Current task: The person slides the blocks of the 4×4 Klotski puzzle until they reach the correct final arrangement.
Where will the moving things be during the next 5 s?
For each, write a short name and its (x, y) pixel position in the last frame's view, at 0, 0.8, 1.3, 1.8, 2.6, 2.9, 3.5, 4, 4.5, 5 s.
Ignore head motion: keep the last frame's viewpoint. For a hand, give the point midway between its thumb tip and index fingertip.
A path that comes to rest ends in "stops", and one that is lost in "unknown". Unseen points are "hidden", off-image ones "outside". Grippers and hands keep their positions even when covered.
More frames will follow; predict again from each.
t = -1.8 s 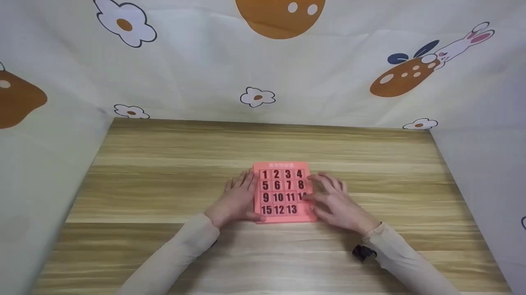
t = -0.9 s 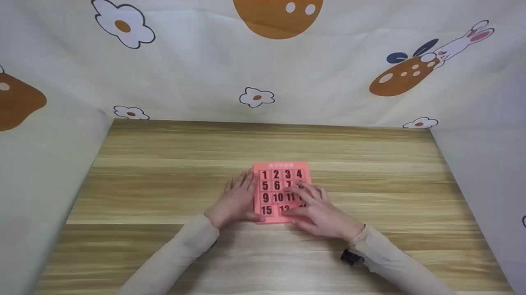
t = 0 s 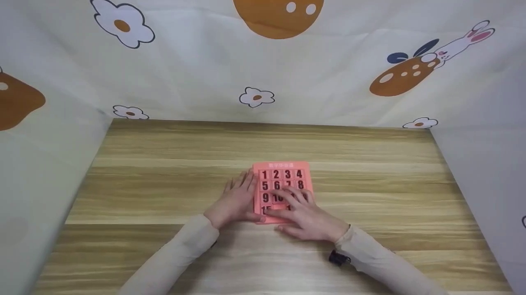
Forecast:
pink number 9 tile: (265, 197) (265, 197) (265, 198) (266, 210) stops
pink number 11 tile: (290, 197) (290, 197) (290, 197) (290, 197) (289, 197) (290, 197) (279, 197) stops
pink number 12 tile: (292, 209) (292, 209) (292, 209) (292, 209) (292, 209) (292, 209) (292, 209) (291, 198) stops
pink number 15 tile: (266, 211) (272, 211) (279, 210) stops
right hand: (269, 222) (274, 220) (268, 210) (277, 210) (287, 208) (289, 206) (281, 210) (294, 212) (306, 208) (312, 217)

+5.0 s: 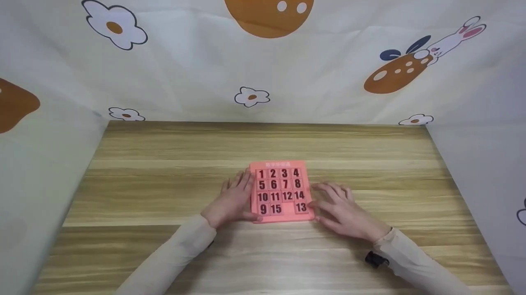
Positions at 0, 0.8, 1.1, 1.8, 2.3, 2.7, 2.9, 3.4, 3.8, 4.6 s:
pink number 9 tile: (263, 210) (263, 210) (263, 210) (263, 210) (263, 210) (263, 210) (263, 210) (263, 210) (263, 197) (263, 197)
pink number 10 tile: (263, 197) (263, 197) (263, 197) (263, 197) (263, 197) (263, 197) (263, 197) (274, 196) stops
pink number 11 tile: (275, 197) (275, 197) (275, 197) (275, 197) (275, 197) (287, 196) stops
pink number 12 tile: (287, 196) (287, 196) (287, 196) (288, 196) (294, 195) (299, 195) stops
pink number 13 tile: (301, 207) (288, 209) stops
pink number 14 tile: (299, 195) (299, 195) (299, 195) (301, 208) stops
right hand: (309, 215) (298, 217) (301, 208) (293, 207) (291, 204) (282, 205) (275, 205) (271, 206) (264, 211) (286, 212)

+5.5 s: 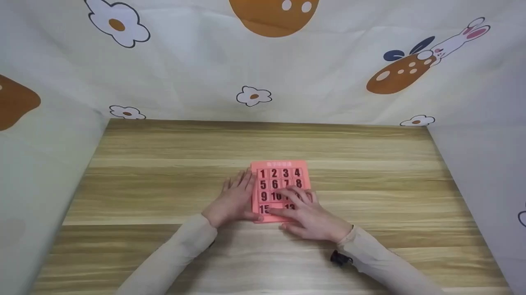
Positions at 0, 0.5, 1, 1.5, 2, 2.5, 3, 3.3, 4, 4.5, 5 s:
pink number 10 tile: (276, 196) (276, 196) (276, 196) (276, 196) (276, 196) (276, 196) (276, 196) (276, 196) (288, 196) stops
pink number 11 tile: (288, 196) (288, 196) (288, 196) (288, 196) (288, 196) (288, 196) (289, 196) (301, 195) hidden hidden hidden
pink number 12 tile: (300, 195) (300, 195) (300, 195) (300, 195) (301, 196) (302, 208) stops
pink number 13 tile: (289, 208) (289, 208) (277, 210) stops
pink number 14 tile: (302, 208) (302, 208) (302, 208) (301, 208) (289, 209) stops
right hand: (273, 220) (291, 211) (285, 219) (305, 214) (301, 208) (301, 213) (291, 206) (300, 202) (291, 204) (268, 208) (268, 209)

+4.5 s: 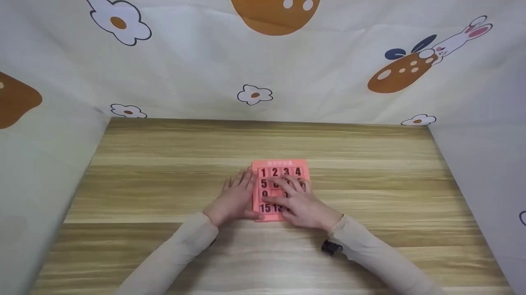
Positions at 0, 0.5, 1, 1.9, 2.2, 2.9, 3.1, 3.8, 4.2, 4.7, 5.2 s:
pink number 9 tile: (265, 196) (265, 196) (271, 195) (277, 195) (277, 195) (277, 195) (277, 195) (277, 195) (277, 195) (277, 195) (289, 194)
pink number 10 tile: (289, 195) (289, 195) (289, 195) (289, 195) (289, 195) (289, 195) (289, 195) (289, 195) (289, 195) (290, 208) (290, 208)
pink number 14 tile: (290, 207) (290, 207) (290, 207) (290, 207) (290, 207) (290, 208) (283, 208) (278, 208) stops
right hand: (269, 207) (269, 208) (273, 206) (276, 208) (275, 207) (289, 214) (288, 216) (293, 200) (295, 203) (287, 208) (290, 203)

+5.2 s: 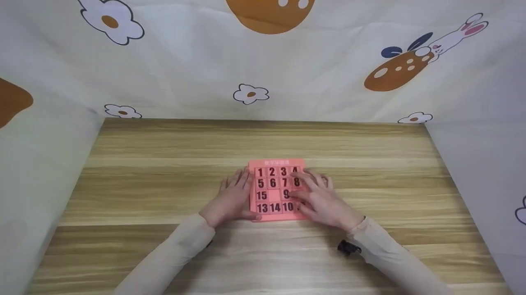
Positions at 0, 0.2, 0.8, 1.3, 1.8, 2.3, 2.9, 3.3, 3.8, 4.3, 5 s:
pink number 9 tile: (286, 194) (286, 195) (286, 195) (286, 195) (286, 195) (286, 195) (284, 195) (274, 195) stops
pink number 11 tile: (298, 194) (298, 194) (298, 194) (298, 194) (298, 194) (298, 194) (298, 194) (298, 194) (287, 195) (289, 195) (299, 194)
pink number 13 tile: (262, 208) (262, 208) (262, 208) (262, 196) stops
pink number 14 tile: (275, 207) (275, 207) (275, 207) (275, 207) (271, 209) (263, 208) stops
pink number 15 tile: (261, 196) (261, 196) (274, 196) (274, 196) (274, 196) (275, 196) (275, 208) stops
right hand: (287, 203) (274, 205) (275, 208) (267, 211) (275, 216) (275, 205) (286, 207) (288, 204) (292, 206) (288, 204) (288, 212)

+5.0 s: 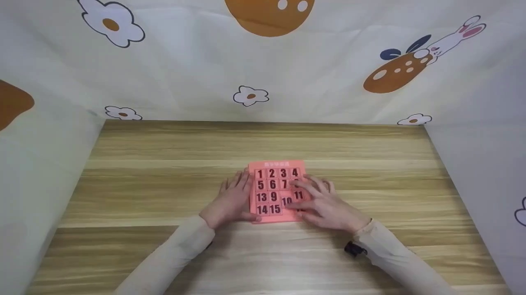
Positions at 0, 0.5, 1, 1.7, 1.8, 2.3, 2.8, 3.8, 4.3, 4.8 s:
pink number 9 tile: (274, 197) (274, 197) (274, 197) (274, 197) (274, 197) (274, 197) (274, 197) (267, 197) (261, 197) (261, 197)
pink number 10 tile: (287, 202) (286, 196) (286, 196) (286, 196) (286, 196) (286, 196) (286, 196) (286, 196) (286, 196) (274, 197)
pink number 14 tile: (262, 210) (262, 210) (262, 210) (262, 210) (262, 210) (262, 210) (275, 209) stops
pink number 15 tile: (275, 209) (275, 209) (275, 209) (275, 209) (276, 210) (288, 209) stops
right hand: (288, 214) (300, 199) (305, 206) (282, 216) (279, 218) (277, 215) (274, 216) (271, 209) (285, 205) (285, 206)

